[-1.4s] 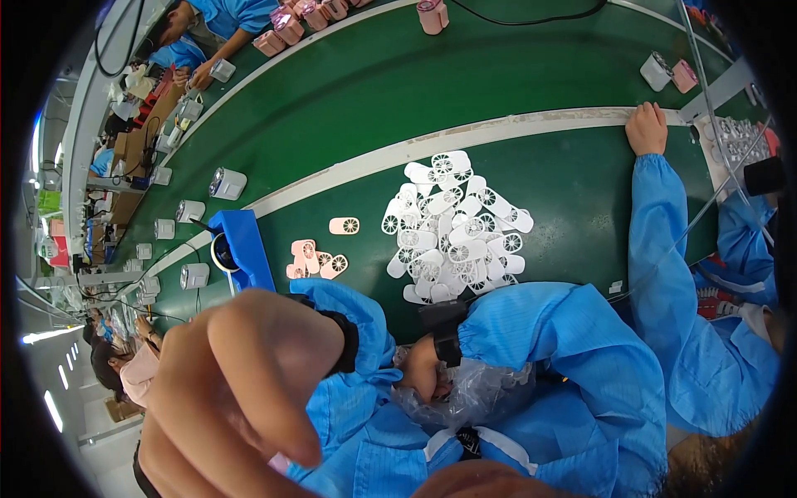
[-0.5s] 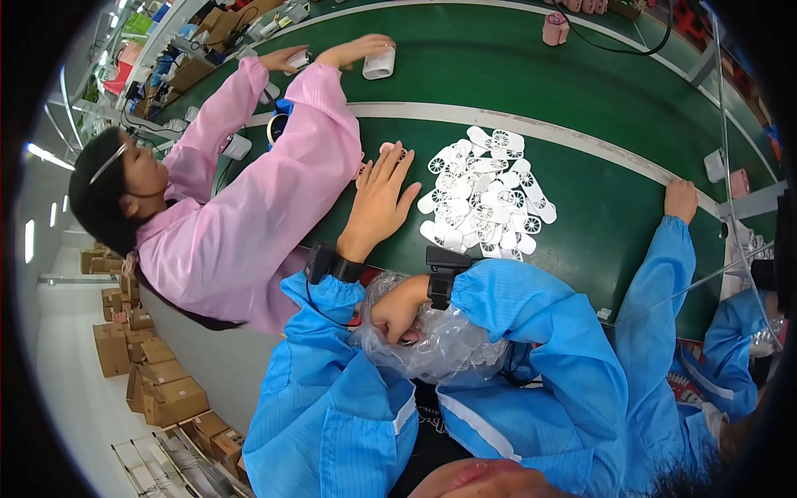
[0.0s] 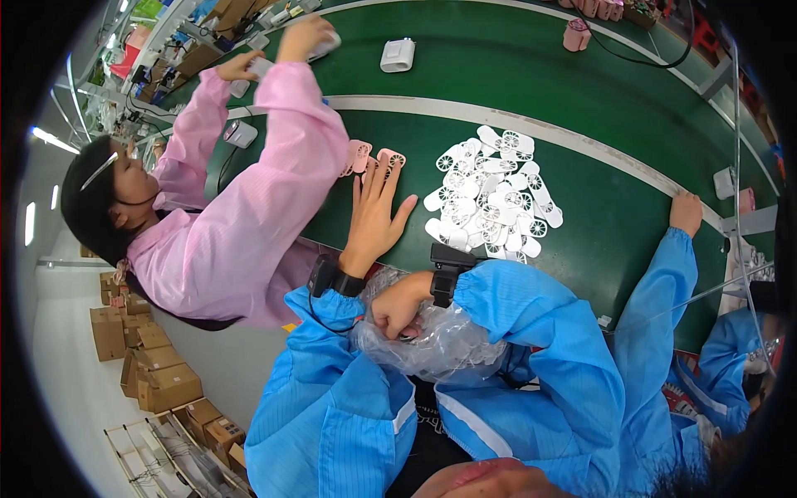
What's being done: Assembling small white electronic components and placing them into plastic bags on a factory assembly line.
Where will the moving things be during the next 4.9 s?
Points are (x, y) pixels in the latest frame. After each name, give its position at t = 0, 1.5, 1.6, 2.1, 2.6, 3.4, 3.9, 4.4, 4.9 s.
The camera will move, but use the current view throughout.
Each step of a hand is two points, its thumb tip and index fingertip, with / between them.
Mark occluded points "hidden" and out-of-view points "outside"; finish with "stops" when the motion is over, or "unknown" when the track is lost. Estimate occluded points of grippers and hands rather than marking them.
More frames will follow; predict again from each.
clear plastic bag of white parts: (433, 339) (432, 345) (430, 340) (434, 327) (439, 322) (465, 310) (446, 319) (433, 332) (439, 327)
pink vented cover plate: (391, 159) (381, 173) stops
left hand: (415, 199)/(400, 163) (413, 261)/(404, 212) (414, 261)/(405, 214) (414, 264)/(406, 222) (398, 267)/(395, 239) (499, 244)/(501, 234) (473, 208)/(477, 207) (404, 203)/(405, 203) (396, 210)/(397, 214)
right hand: (394, 341)/(402, 341) (390, 339)/(392, 333) (390, 337)/(394, 332) (423, 353)/(419, 327) (462, 371)/(466, 362) (509, 406)/(522, 398) (543, 356)/(550, 350) (465, 321)/(468, 320) (469, 283)/(470, 280)

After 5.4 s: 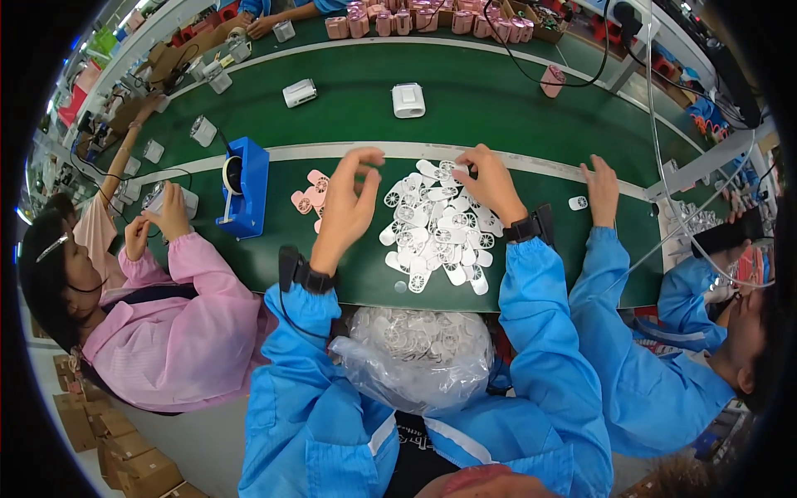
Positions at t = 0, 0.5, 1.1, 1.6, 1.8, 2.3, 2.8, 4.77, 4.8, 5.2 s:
white boxy device housing: (408, 101) (422, 100) (423, 109) (417, 170) (420, 166) (424, 168) (425, 172) (414, 170) (413, 170) (381, 187)
white vented cover plate: (453, 169) (469, 157) (491, 145) (444, 141) (444, 138) (442, 143) (443, 150) hidden hidden hidden
left hand: (378, 173)/(382, 167) (421, 98)/(451, 90) (444, 123)/(443, 94) (442, 166)/(432, 135) (444, 162)/(433, 131) (446, 171)/(437, 133) (447, 178)/(432, 133) (388, 151)/(389, 135) (388, 152)/(388, 135) (363, 161)/(368, 145)
right hand: (458, 172)/(462, 161) (470, 166)/(478, 155) (490, 148)/(491, 146) (459, 151)/(452, 140) (458, 146)/(451, 136) (458, 152)/(450, 139) (459, 161)/(449, 146) (411, 202)/(425, 149) (410, 202)/(426, 150) (381, 217)/(391, 160)

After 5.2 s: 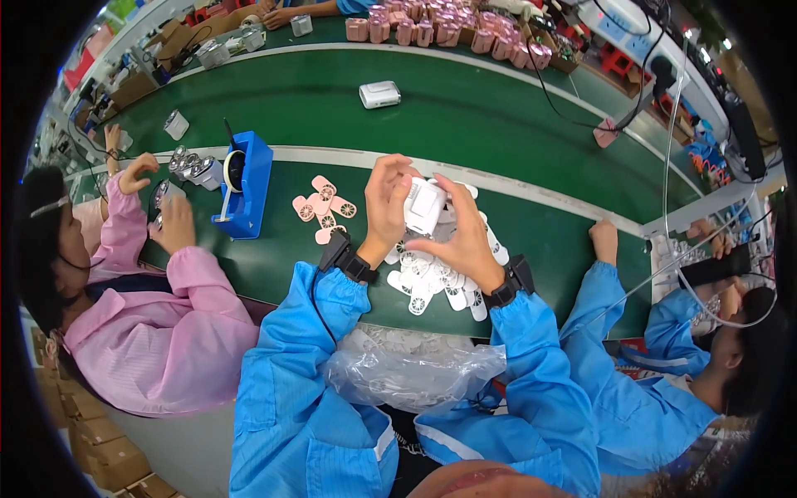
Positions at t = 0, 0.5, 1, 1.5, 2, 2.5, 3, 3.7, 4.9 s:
white boxy device housing: (423, 207) (473, 132) (584, 169) (631, 192) stops
white boxy device housing: (380, 95) (380, 95) (380, 95) (387, 94) (405, 159) (433, 172) (457, 178) (475, 187) (459, 201)
white vented cover plate: hidden hidden hidden hidden (456, 182) (486, 168) (489, 173) (499, 175) hidden
left hand: (404, 175)/(409, 158) (405, 175)/(399, 160) (402, 182)/(398, 176) (394, 165)/(382, 149) (406, 156)/(402, 147) (445, 170)/(435, 149) (477, 190)/(469, 158) (494, 207)/(486, 162) (451, 179)/(453, 161)
right hand: (414, 237)/(437, 179) (448, 136)/(473, 122) (429, 97)/(457, 75) (377, 94)/(397, 93) (453, 175)/(460, 167) (483, 174)/(485, 165) (492, 188)/(489, 169) (505, 188)/(503, 172) (458, 226)/(476, 175)

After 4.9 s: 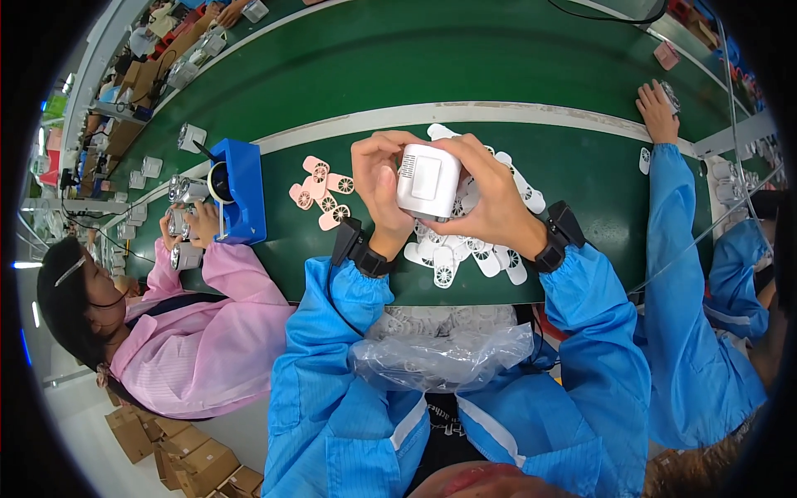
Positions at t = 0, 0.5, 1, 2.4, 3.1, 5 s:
clear plastic bag of white parts: (442, 347) (442, 347) (442, 347) (442, 347) (442, 347) (472, 354)
white boxy device housing: (427, 181) (427, 176) (419, 183) (435, 46) (685, 100) (685, 100)
left hand: (388, 168)/(394, 135) (382, 163)/(383, 132) (374, 173)/(380, 141) (316, 181)/(317, 166) (373, 187)/(377, 189) (411, 185)/(414, 196)
right hand: (429, 218)/(433, 144) (430, 216)/(439, 144) (419, 226)/(427, 152) (381, 89)/(417, 65) (443, 446)/(427, 361) (537, 403)/(530, 378)

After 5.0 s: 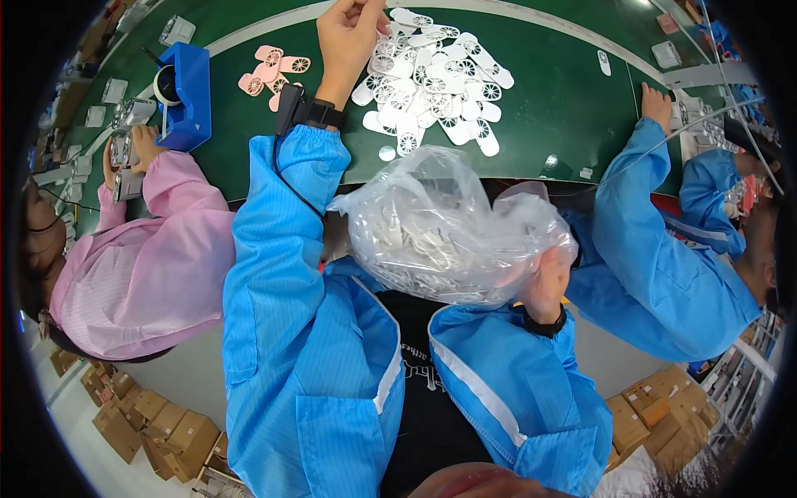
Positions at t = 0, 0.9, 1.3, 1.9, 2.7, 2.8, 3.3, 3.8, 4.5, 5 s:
clear plastic bag of white parts: (442, 233) (451, 207) stops
left hand: outside/(381, 10) outside/(379, 3) outside outside outside outside (450, 3)/outside (455, 4)/outside outside outside
right hand: (546, 257)/(532, 224) (564, 171)/(546, 151) (574, 148)/(525, 131) (515, 8)/(530, 12) outside outside outside outside outside outside

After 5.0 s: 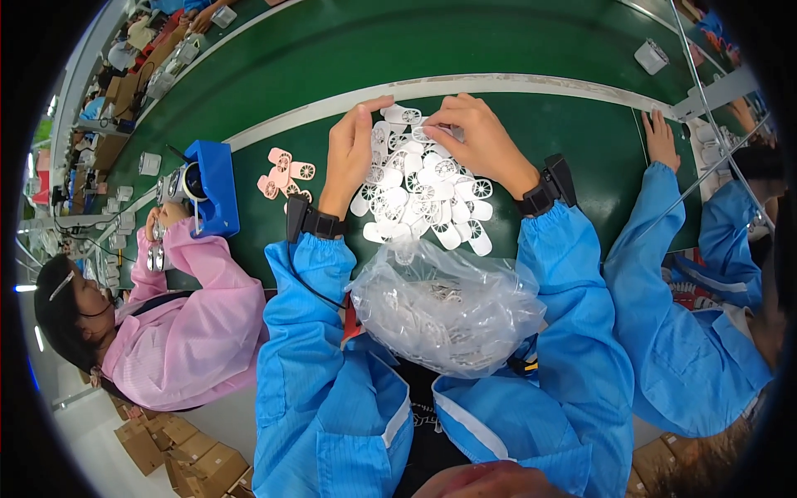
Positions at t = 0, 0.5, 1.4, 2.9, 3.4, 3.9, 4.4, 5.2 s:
clear plastic bag of white parts: (446, 308) (446, 308) (446, 308) (419, 333) (423, 338) (417, 336) (408, 352) (409, 352)
left hand: (371, 107)/(387, 103) (376, 125)/(392, 119) (378, 148)/(380, 134) (355, 192)/(353, 176) (354, 188)/(353, 173) (340, 192)/(339, 179) (303, 225)/(305, 212) (325, 221)/(327, 205)
right hand: (431, 134)/(429, 125) (433, 127)/(433, 118) (421, 147)/(423, 135) (398, 378)/(380, 356) (404, 403)/(374, 371) (395, 426)/(366, 376) (376, 453)/(335, 415) (361, 442)/(339, 403)

